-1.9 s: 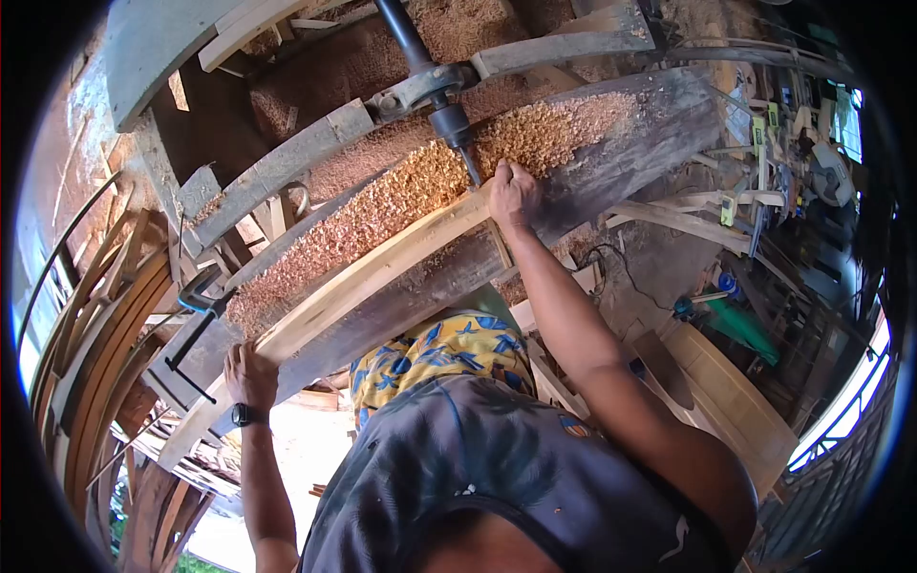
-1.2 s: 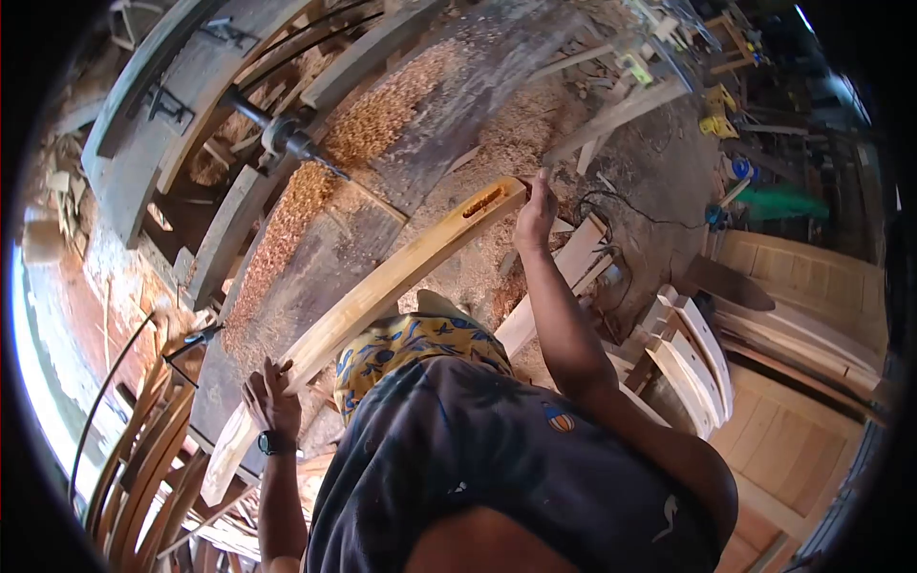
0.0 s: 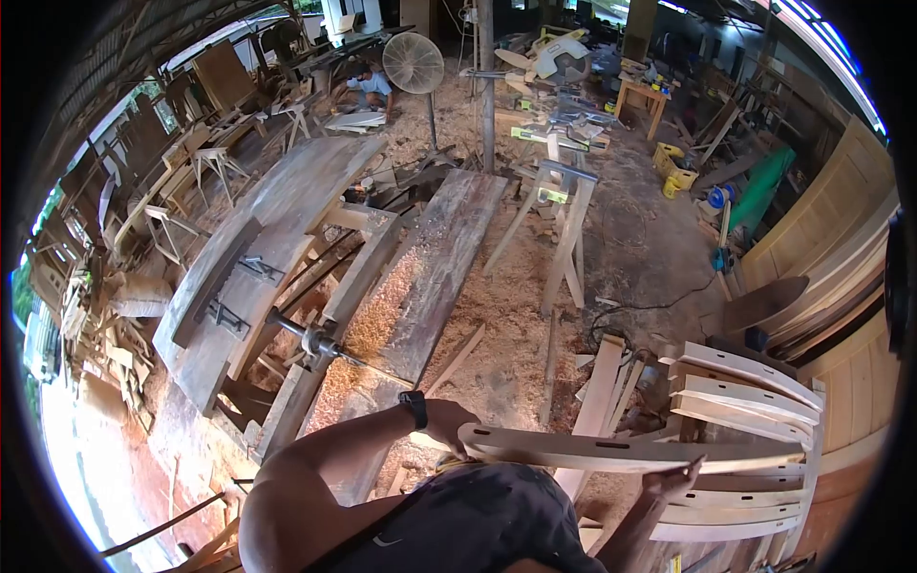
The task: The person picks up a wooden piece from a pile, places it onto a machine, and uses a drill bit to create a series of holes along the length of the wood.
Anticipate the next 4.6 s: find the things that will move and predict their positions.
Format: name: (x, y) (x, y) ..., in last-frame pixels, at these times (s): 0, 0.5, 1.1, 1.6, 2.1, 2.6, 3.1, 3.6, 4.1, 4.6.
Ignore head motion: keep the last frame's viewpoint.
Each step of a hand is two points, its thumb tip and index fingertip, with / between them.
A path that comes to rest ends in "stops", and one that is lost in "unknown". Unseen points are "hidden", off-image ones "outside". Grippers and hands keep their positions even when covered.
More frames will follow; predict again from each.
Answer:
curved pale wooden rail with slots: (630, 456) (649, 481) (702, 481) (753, 489) (739, 483) stops
curved pale wooden rail: (742, 423) (742, 423) (742, 423) (742, 423) (742, 423) (742, 423) (742, 423) (741, 421) (733, 432) (687, 429)
left hand: (465, 461)/(479, 430) (429, 417)/(448, 398) (518, 468)/(521, 446) (664, 489)/(671, 463) (678, 452)/(668, 435) (674, 447)/(650, 461) (668, 464)/(646, 462) (678, 408)/(667, 414) (665, 419)/(664, 428) (528, 402)/(529, 418)
right hand: (705, 452)/(695, 439) (681, 485)/(667, 471) (708, 491)/(693, 474) (685, 559)/(682, 545) outside (654, 555)/(656, 544) (652, 547)/(651, 536) (668, 523)/(666, 514) (675, 508)/(671, 501) (672, 454)/(653, 448)

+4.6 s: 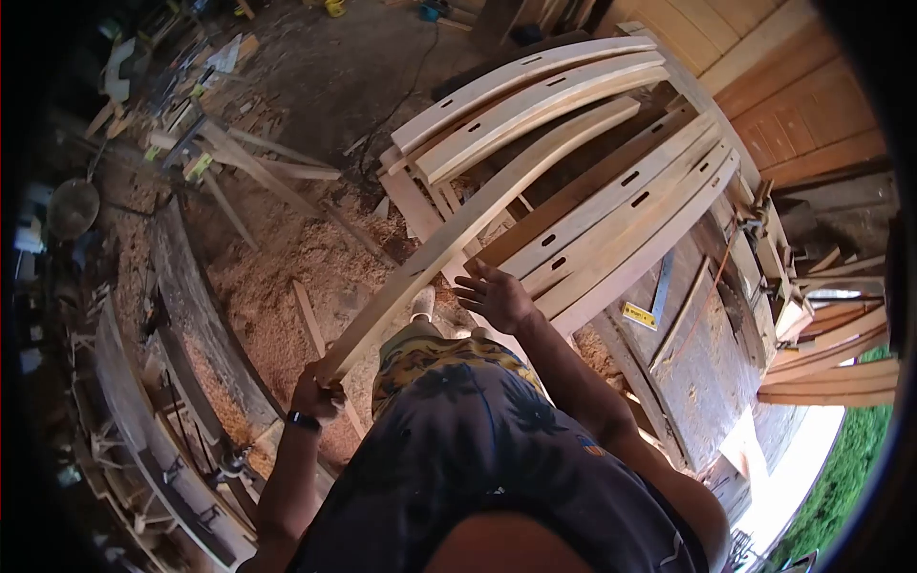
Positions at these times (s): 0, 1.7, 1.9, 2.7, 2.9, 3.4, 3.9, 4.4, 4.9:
curved pale wooden rail: (466, 222) (260, 398) (246, 390) (228, 376) (229, 387) (220, 386) (217, 385) (213, 388) (218, 381)
left hand: (317, 358)/(331, 369) (386, 514)/(391, 501) (370, 508)/(372, 497) (285, 471)/(296, 462) stops
right hand: (477, 261)/(461, 265) (245, 381)/(250, 373) (226, 362)/(233, 350) (217, 349)/(204, 353) (218, 352)/(203, 355) stops

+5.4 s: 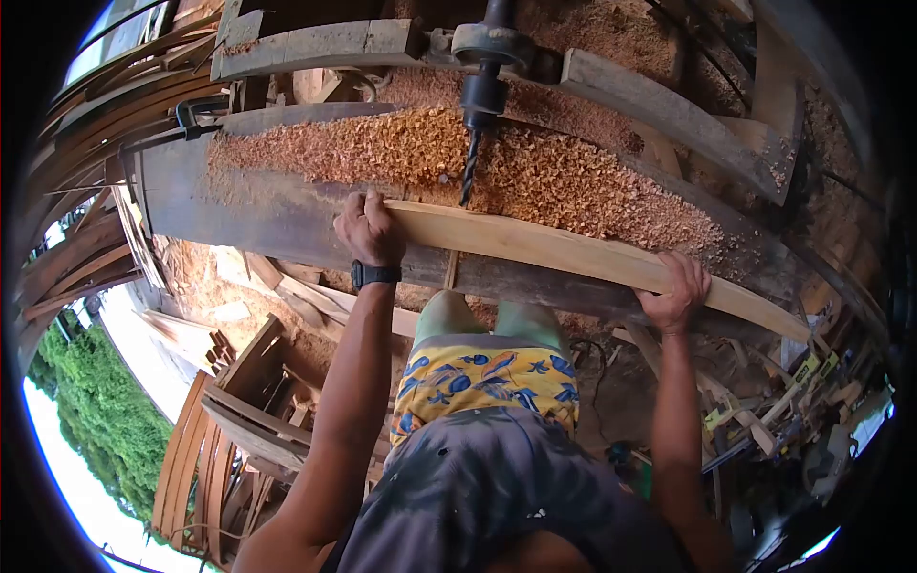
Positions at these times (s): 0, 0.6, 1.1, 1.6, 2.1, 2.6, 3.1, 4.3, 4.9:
curved pale wooden rail: (580, 255) (572, 249) (575, 246) (575, 245) (573, 243) (572, 239) (572, 233) (572, 238) (576, 224)
left hand: (371, 186)/(380, 200) (390, 187)/(401, 195) (388, 185)/(402, 193) (391, 183)/(401, 198) (390, 183)/(397, 181) (388, 174)/(387, 156) (386, 166)/(384, 149) (387, 195)/(386, 176) (389, 174)/(392, 151)
right hand: (637, 278)/(660, 251) (648, 281)/(671, 254) (651, 281)/(672, 253) (653, 280)/(672, 252) (653, 277)/(673, 249) (652, 279)/(670, 249) (634, 267)/(654, 238) (639, 267)/(654, 235) (641, 256)/(658, 225)

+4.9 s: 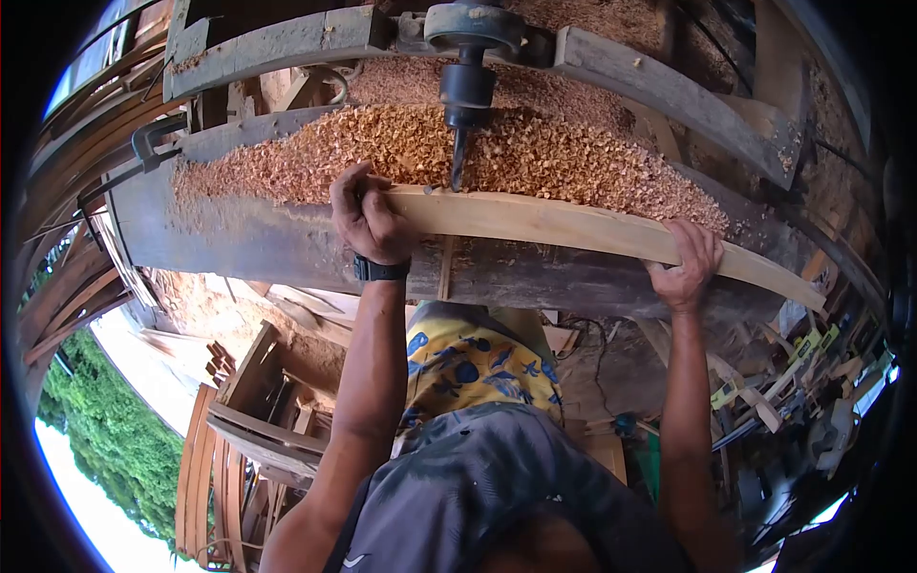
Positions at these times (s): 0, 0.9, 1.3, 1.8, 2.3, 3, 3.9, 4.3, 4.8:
left hand: (364, 185)/(365, 159) (374, 219)/(377, 200) (379, 219)/(377, 188) (371, 190)/(365, 159) (380, 210)/(377, 196) (384, 214)/(385, 199) (385, 185)/(379, 157) (380, 207)/(377, 189) (390, 222)/(389, 203)
right hand: (647, 250)/(665, 218) (654, 253)/(668, 221) (653, 255)/(670, 222) (647, 258)/(668, 228) (655, 257)/(671, 226) (658, 256)/(675, 222) (655, 259)/(674, 227) (656, 256)/(674, 225) (669, 252)/(680, 218)

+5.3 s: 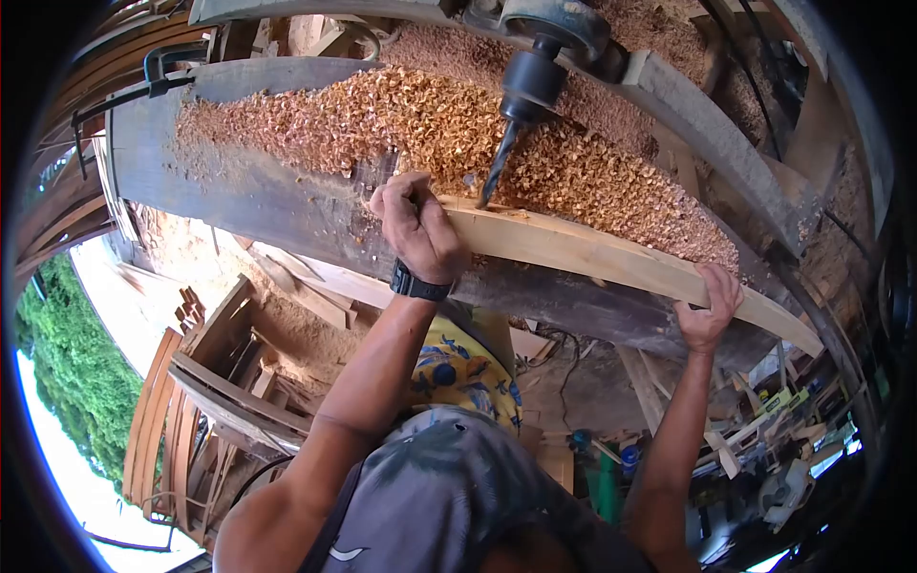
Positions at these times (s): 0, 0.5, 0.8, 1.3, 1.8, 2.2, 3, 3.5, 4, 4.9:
left hand: (418, 197)/(422, 169) (426, 171)/(425, 136) (425, 161)/(426, 126) (422, 212)/(422, 182) (431, 202)/(431, 170) (427, 197)/(430, 168) (435, 165)/(431, 140) (426, 205)/(427, 179) (433, 203)/(437, 176) (437, 195)/(439, 166)

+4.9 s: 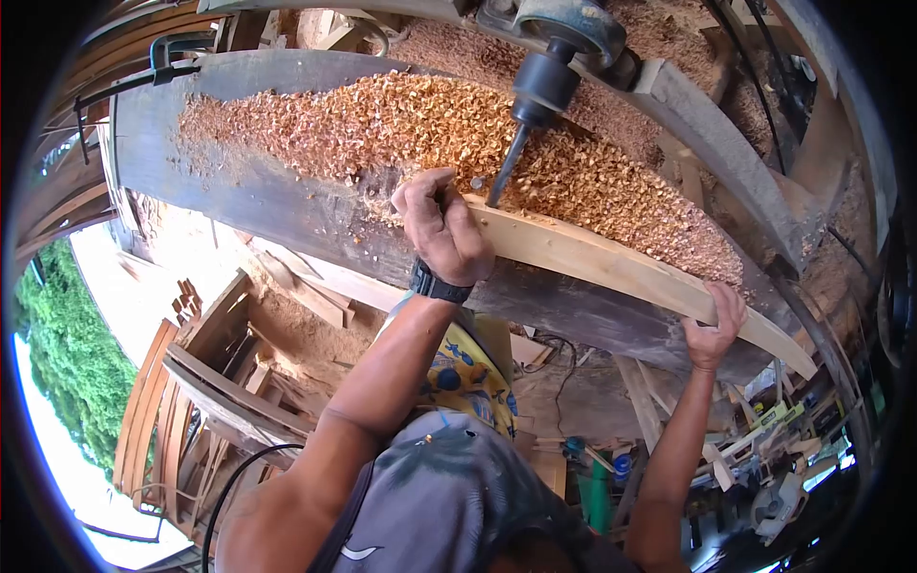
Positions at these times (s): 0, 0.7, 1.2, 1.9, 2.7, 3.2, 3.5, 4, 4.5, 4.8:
curved pale wooden rail: (625, 269) (633, 270) (637, 272) (644, 272) (640, 273) (640, 271) (643, 272) (636, 266) (640, 274) (639, 274)
left hand: (442, 197)/(446, 168) (444, 166)/(439, 142) (443, 190)/(443, 162) (427, 178)/(422, 153) (438, 174)/(441, 149) (442, 169)/(447, 141) (428, 190)/(435, 162) (422, 187)/(428, 161) (444, 169)/(444, 138) (420, 161)/(421, 129)

